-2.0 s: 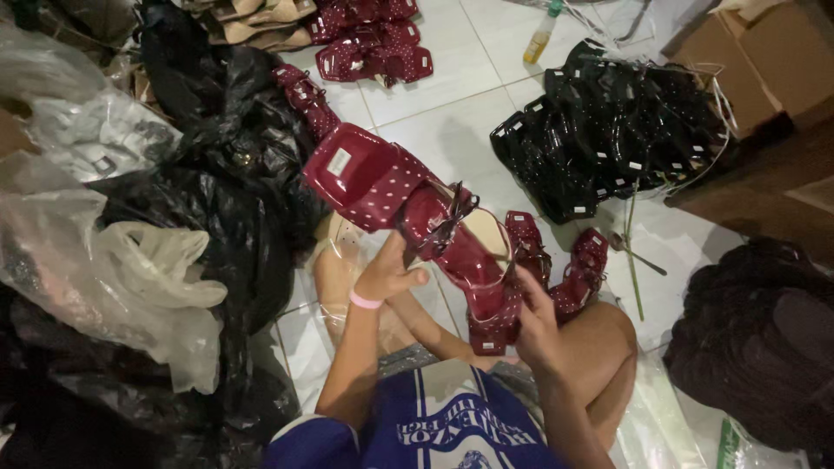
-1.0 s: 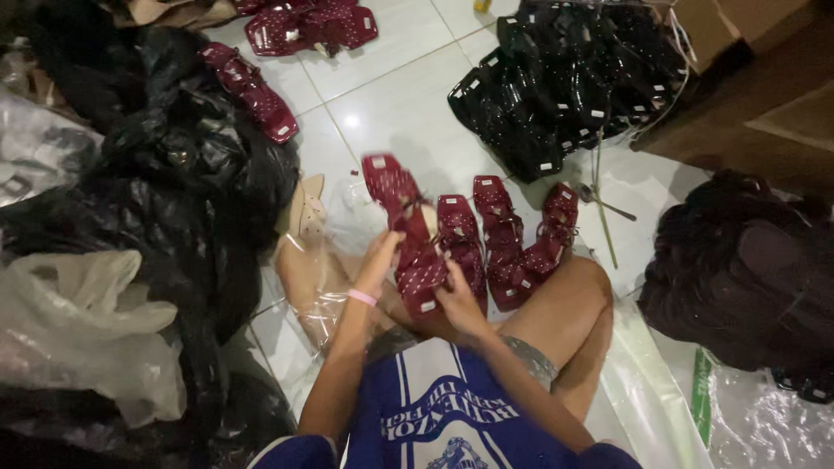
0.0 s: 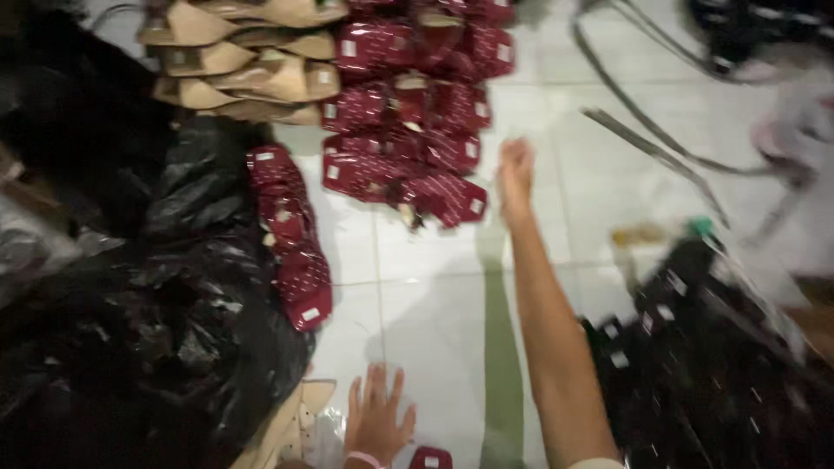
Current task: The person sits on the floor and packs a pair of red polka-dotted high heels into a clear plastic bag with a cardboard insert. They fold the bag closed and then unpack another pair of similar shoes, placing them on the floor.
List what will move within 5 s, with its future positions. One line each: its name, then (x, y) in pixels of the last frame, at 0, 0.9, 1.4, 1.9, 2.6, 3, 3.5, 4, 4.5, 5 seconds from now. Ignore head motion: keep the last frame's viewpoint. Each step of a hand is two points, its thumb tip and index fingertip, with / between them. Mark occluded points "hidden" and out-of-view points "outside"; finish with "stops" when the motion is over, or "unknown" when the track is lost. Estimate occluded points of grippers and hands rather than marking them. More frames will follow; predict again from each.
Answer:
pair of red polka-dot heels: (405, 191) (466, 395) outside hidden hidden hidden hidden hidden hidden hidden
left hand: (412, 402)/(399, 365) (431, 450)/(409, 394) outside outside outside unknown
right hand: (510, 146)/(522, 141) outside/(540, 443) outside outside outside outside outside outside outside outside

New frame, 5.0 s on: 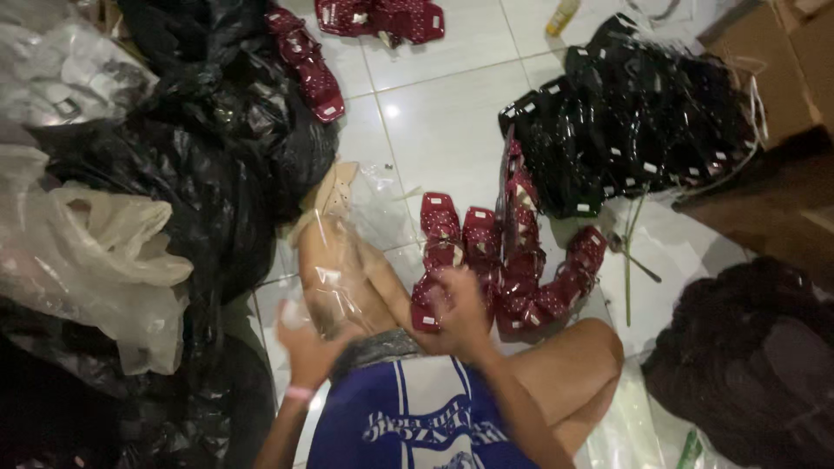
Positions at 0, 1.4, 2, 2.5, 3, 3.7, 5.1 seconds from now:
clear plastic bag: (354, 261) (379, 291) (389, 274) (414, 269) (409, 272) (416, 266) (441, 200)
left hand: (359, 331)/(343, 300) (398, 271)/(404, 261) (381, 298)/(391, 287) (401, 272)/(395, 269) (390, 268)/(385, 269) (433, 292)/(445, 285) (460, 337)/(471, 325)
right hand: (435, 290)/(441, 272) (401, 289)/(405, 259) (440, 278)/(418, 274) (447, 258)/(426, 240) (428, 296)/(406, 287) (423, 248)/(403, 233) (537, 115)/(484, 87)

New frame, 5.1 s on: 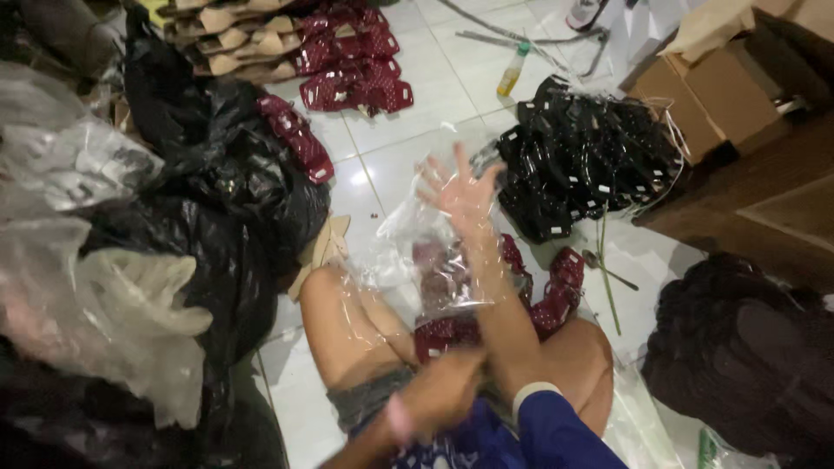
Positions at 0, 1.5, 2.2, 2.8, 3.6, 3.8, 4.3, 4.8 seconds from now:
clear plastic bag: (434, 241) (447, 246) (464, 267) (434, 257) hidden hidden hidden (296, 229)
brown cardboard insert: hidden hidden hidden hidden outside outside outside (734, 439)
left hand: (466, 359)/(475, 347) (462, 174)/(455, 151) (477, 316)/(468, 275) (347, 224)/(350, 210) outside outside outside (616, 450)/(629, 430)
right hand: (504, 163)/(457, 146) (483, 175)/(468, 153) (461, 179)/(472, 167) (419, 284)/(400, 272) outside outside outside outside

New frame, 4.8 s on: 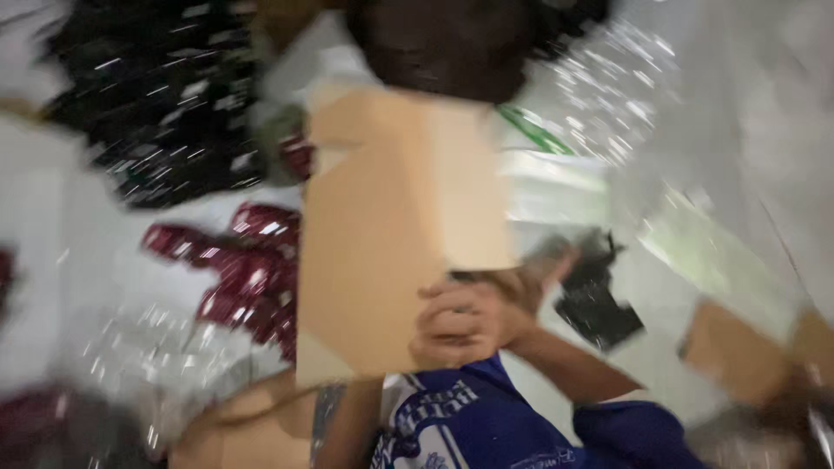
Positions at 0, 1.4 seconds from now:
brown cardboard insert: (397, 234) (224, 303)
left hand: (393, 304)/(393, 270) (296, 342)/(288, 329)
right hand: (440, 342)/(437, 333) (322, 299)/(309, 297)

